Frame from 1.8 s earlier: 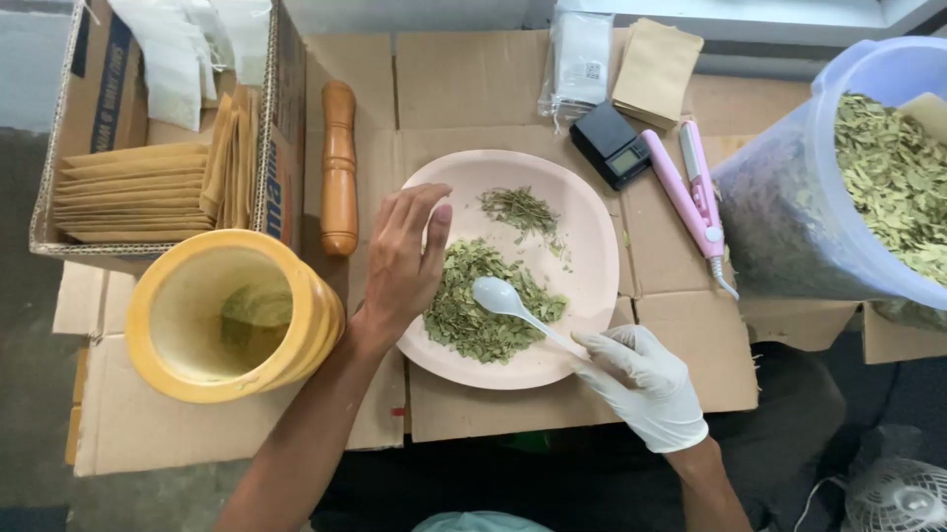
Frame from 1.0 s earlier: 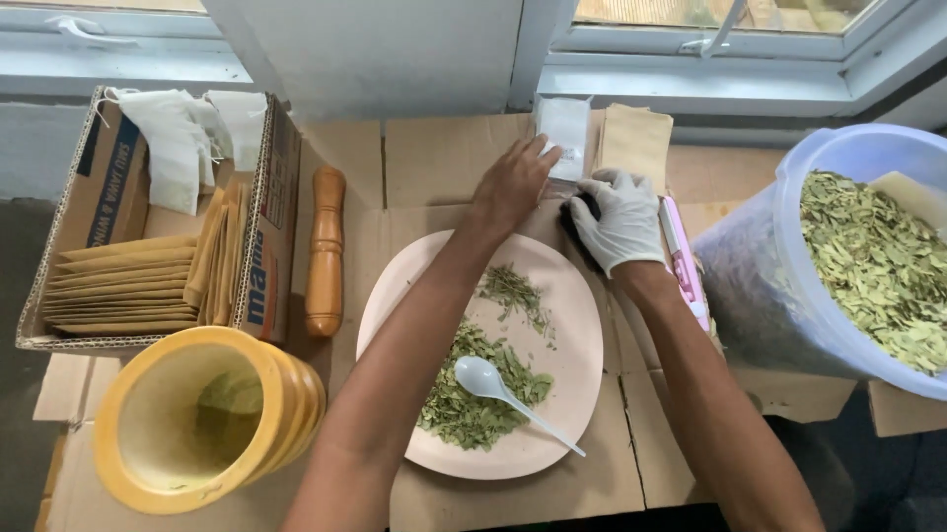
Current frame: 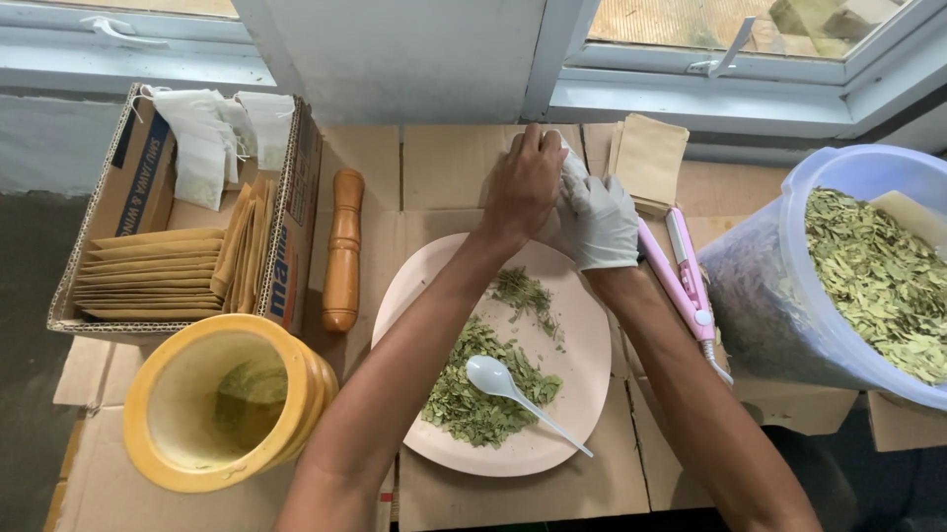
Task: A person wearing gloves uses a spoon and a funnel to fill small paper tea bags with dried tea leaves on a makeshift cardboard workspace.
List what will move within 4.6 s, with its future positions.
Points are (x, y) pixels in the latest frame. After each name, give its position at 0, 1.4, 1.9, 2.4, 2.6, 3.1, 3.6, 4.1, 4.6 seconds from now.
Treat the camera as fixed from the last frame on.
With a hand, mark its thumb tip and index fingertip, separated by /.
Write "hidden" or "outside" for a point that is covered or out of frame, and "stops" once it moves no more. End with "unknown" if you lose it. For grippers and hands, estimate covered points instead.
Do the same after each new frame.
small white tea bag: hidden (574, 217) (498, 271) (502, 288) (497, 281) (503, 274) (499, 273) (489, 267) (495, 284)
plastic pack of empty tea bags: (564, 158) (540, 162) (538, 170) stops
left hand: (564, 146)/(556, 149) (535, 211)/(548, 156) (486, 253)/(485, 252) (502, 287)/(503, 279) (509, 290)/(497, 290) (501, 285)/(497, 287) (493, 293)/(492, 295) (501, 298)/(491, 295) (486, 290)/(485, 281)
right hand: (563, 197)/(570, 190) (590, 199)/(595, 201) (526, 261)/(523, 258) (510, 295)/(517, 281) (500, 299)/(507, 283) (510, 289)/(520, 283) (511, 290)/(519, 273) (510, 290)/(507, 295) (500, 308)/(494, 293)

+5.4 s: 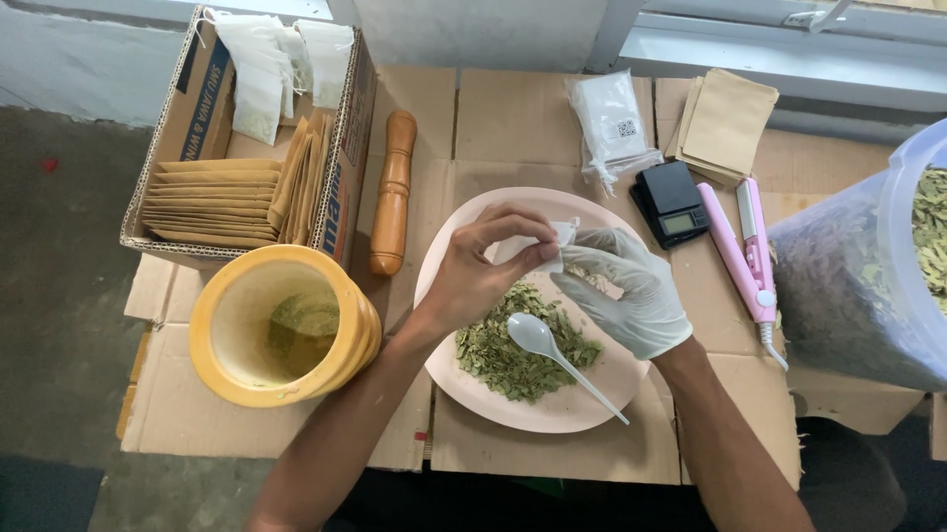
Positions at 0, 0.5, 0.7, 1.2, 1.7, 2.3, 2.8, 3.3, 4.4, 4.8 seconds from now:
white plastic spoon: (558, 356) (558, 356) (558, 356) (558, 356) (558, 356) (558, 356) (558, 356) (558, 356) (558, 356) (558, 327)
small white tea bag: (545, 245) (544, 250) (545, 251) (551, 260) (551, 259) (567, 252) (573, 242) (544, 267) (530, 243) (528, 248)
left hand: (559, 252)/(559, 241) (563, 256)/(567, 245) (564, 254)/(564, 246) (569, 263)/(572, 249) (579, 305)/(584, 242) (562, 260)/(580, 235) (568, 267)/(573, 252) (564, 262)/(569, 252) (561, 269)/(559, 208) (560, 271)/(549, 213)
right hand: (554, 270)/(560, 252) (549, 278)/(553, 260) (546, 279)/(551, 265) (545, 280)/(546, 261) (568, 273)/(561, 262) (556, 275)/(545, 261) (566, 267)/(564, 247) (538, 288)/(541, 273) (560, 361)/(570, 339) (571, 357)/(574, 330)

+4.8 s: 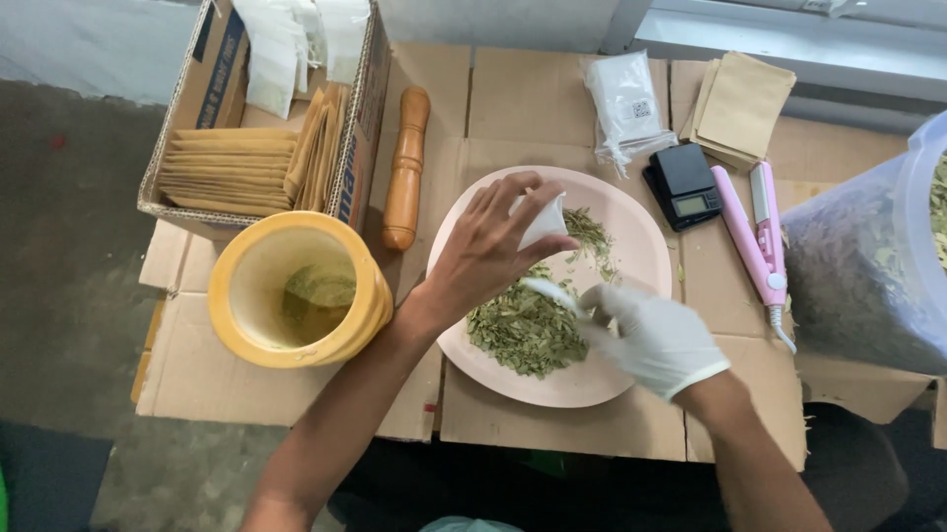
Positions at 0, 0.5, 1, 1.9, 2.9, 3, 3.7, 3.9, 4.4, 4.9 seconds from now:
white plastic spoon: (571, 304) (597, 268) (638, 247) (585, 274) (606, 250) (612, 248) (617, 253) (646, 241) (541, 310) (620, 278)
small white tea bag: (545, 223) (520, 242) (522, 242) (519, 246) (545, 263) (546, 263) (550, 270) (540, 257) (519, 238) (520, 238)
left hand: (576, 246)/(567, 188) (548, 262)/(531, 205) (552, 269)/(546, 206) (547, 268)/(548, 210) (568, 295)/(567, 230) (567, 296)/(568, 231) (570, 297)/(576, 238) (562, 288)/(557, 225) (549, 256)/(537, 205) (544, 254)/(536, 209)
right hand: (583, 335)/(585, 309) (627, 290)/(594, 264) (662, 245)/(656, 241) (607, 256)/(596, 259) (631, 237)/(633, 229) (639, 235)/(642, 226) (652, 233)/(628, 236) (711, 221)/(685, 224) (557, 297)/(543, 298) (643, 235)/(628, 246)

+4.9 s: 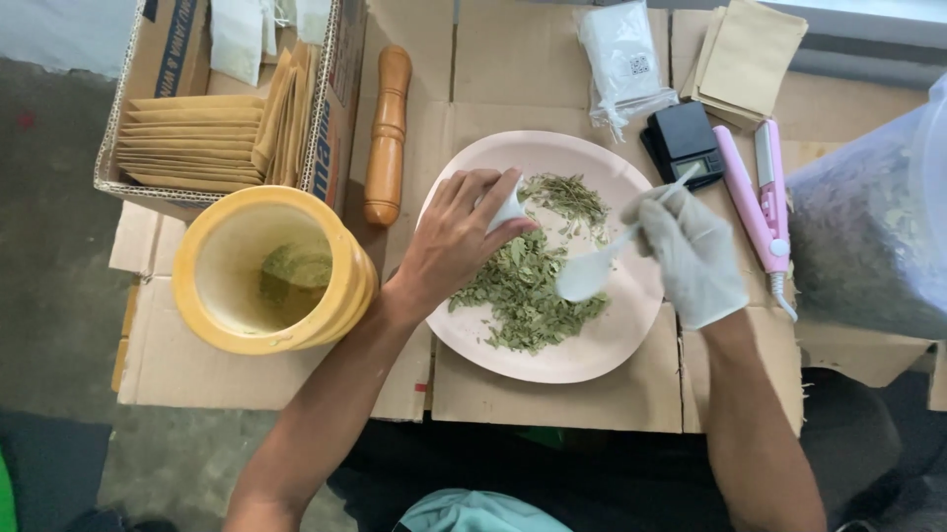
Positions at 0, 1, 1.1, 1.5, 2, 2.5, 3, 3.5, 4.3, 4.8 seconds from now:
white plastic spoon: (614, 248) (586, 242) (597, 235) (645, 202) (614, 217) (587, 236) (611, 236) (656, 221) (615, 227) (657, 230)
small white tea bag: (507, 208) (517, 221) (518, 224) (527, 231) (532, 236) (540, 245) (540, 247) (537, 245) (541, 249) (542, 238)
left hand: (533, 224)/(524, 176) (545, 248)/(543, 191) (547, 251)/(544, 189) (547, 267)/(542, 193) (559, 269)/(556, 202) (568, 278)/(572, 203) (563, 276)/(568, 212) (565, 274)/(565, 210) (567, 279)/(572, 214) (557, 268)/(554, 204)
right hand: (639, 202)/(623, 214) (613, 217)/(599, 227) (627, 212)/(614, 218) (695, 179)/(667, 183) (657, 199)/(633, 200) (611, 221)/(590, 221) (649, 220)/(625, 217) (717, 194)/(679, 201) (656, 208)/(631, 206) (714, 192)/(682, 208)

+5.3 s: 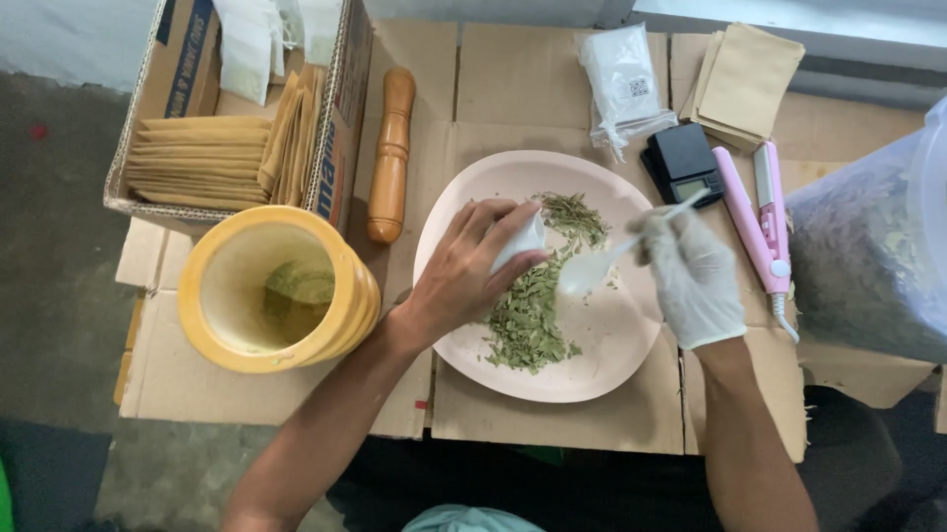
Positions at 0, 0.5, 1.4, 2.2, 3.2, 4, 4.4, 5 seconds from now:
white plastic spoon: (617, 251) (586, 257) (594, 251) (570, 263) (619, 239) (593, 254) (610, 253) (647, 237)
small white tea bag: (522, 238) (516, 232) (518, 235) (518, 235) (542, 263) (544, 266) (544, 266) (519, 241)
left hand: (543, 260)/(545, 206) (536, 249)/(535, 199) (541, 254)/(536, 201) (540, 255)/(537, 203) (560, 288)/(565, 228) (565, 295)/(570, 232) (565, 295)/(572, 234) (535, 262)/(535, 201)
right hand: (649, 224)/(630, 228) (605, 241)/(595, 241) (625, 224)/(609, 238) (599, 236)/(586, 252) (666, 217)/(637, 222) (622, 239)/(605, 232) (647, 238)/(626, 227) (695, 215)/(665, 221)

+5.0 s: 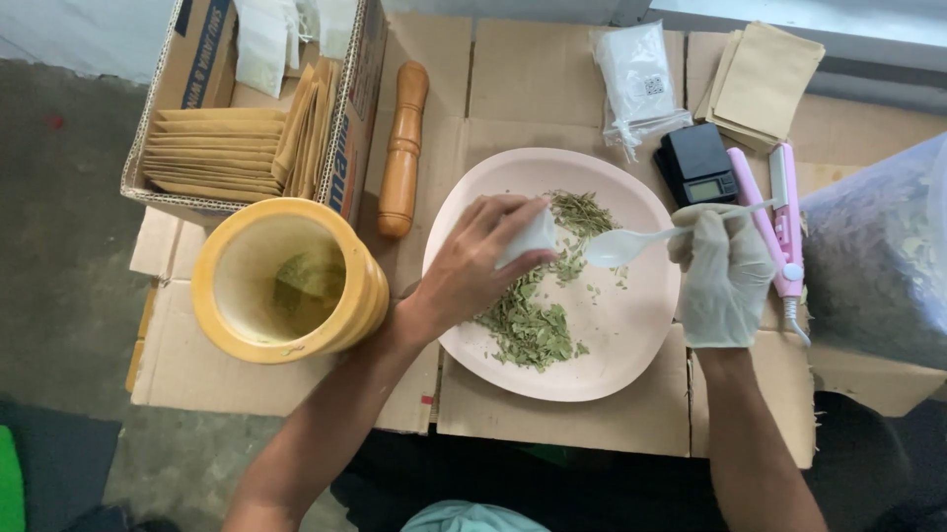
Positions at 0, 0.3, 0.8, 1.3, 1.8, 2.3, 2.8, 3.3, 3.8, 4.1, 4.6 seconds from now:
white plastic spoon: (658, 236) (584, 254) (580, 253) (606, 212) (599, 229) (585, 232) (647, 206) (610, 237) (599, 247) (613, 244) (605, 250)
small white tea bag: (530, 238) (516, 221) (513, 218) (517, 219) (515, 222) (514, 218) (522, 227) (541, 245) (541, 251) stops
left hand: (546, 259)/(547, 198) (539, 239)/(529, 185) (537, 232)/(524, 183) (540, 238)/(528, 186) (540, 238)/(529, 186) (537, 232)/(525, 182) (541, 253)/(531, 193) (558, 274)/(556, 212) (561, 278)/(558, 217) (564, 278)/(565, 217) (565, 282)/(568, 221)
right hand: (709, 215)/(678, 220) (604, 239)/(590, 235) (610, 240)/(590, 236) (631, 189)/(612, 190) (623, 206)/(607, 217) (619, 212)/(599, 218) (703, 183)/(677, 189) (643, 235)/(625, 227) (630, 248)/(616, 249) (632, 235)/(622, 226) (623, 245)/(609, 238)

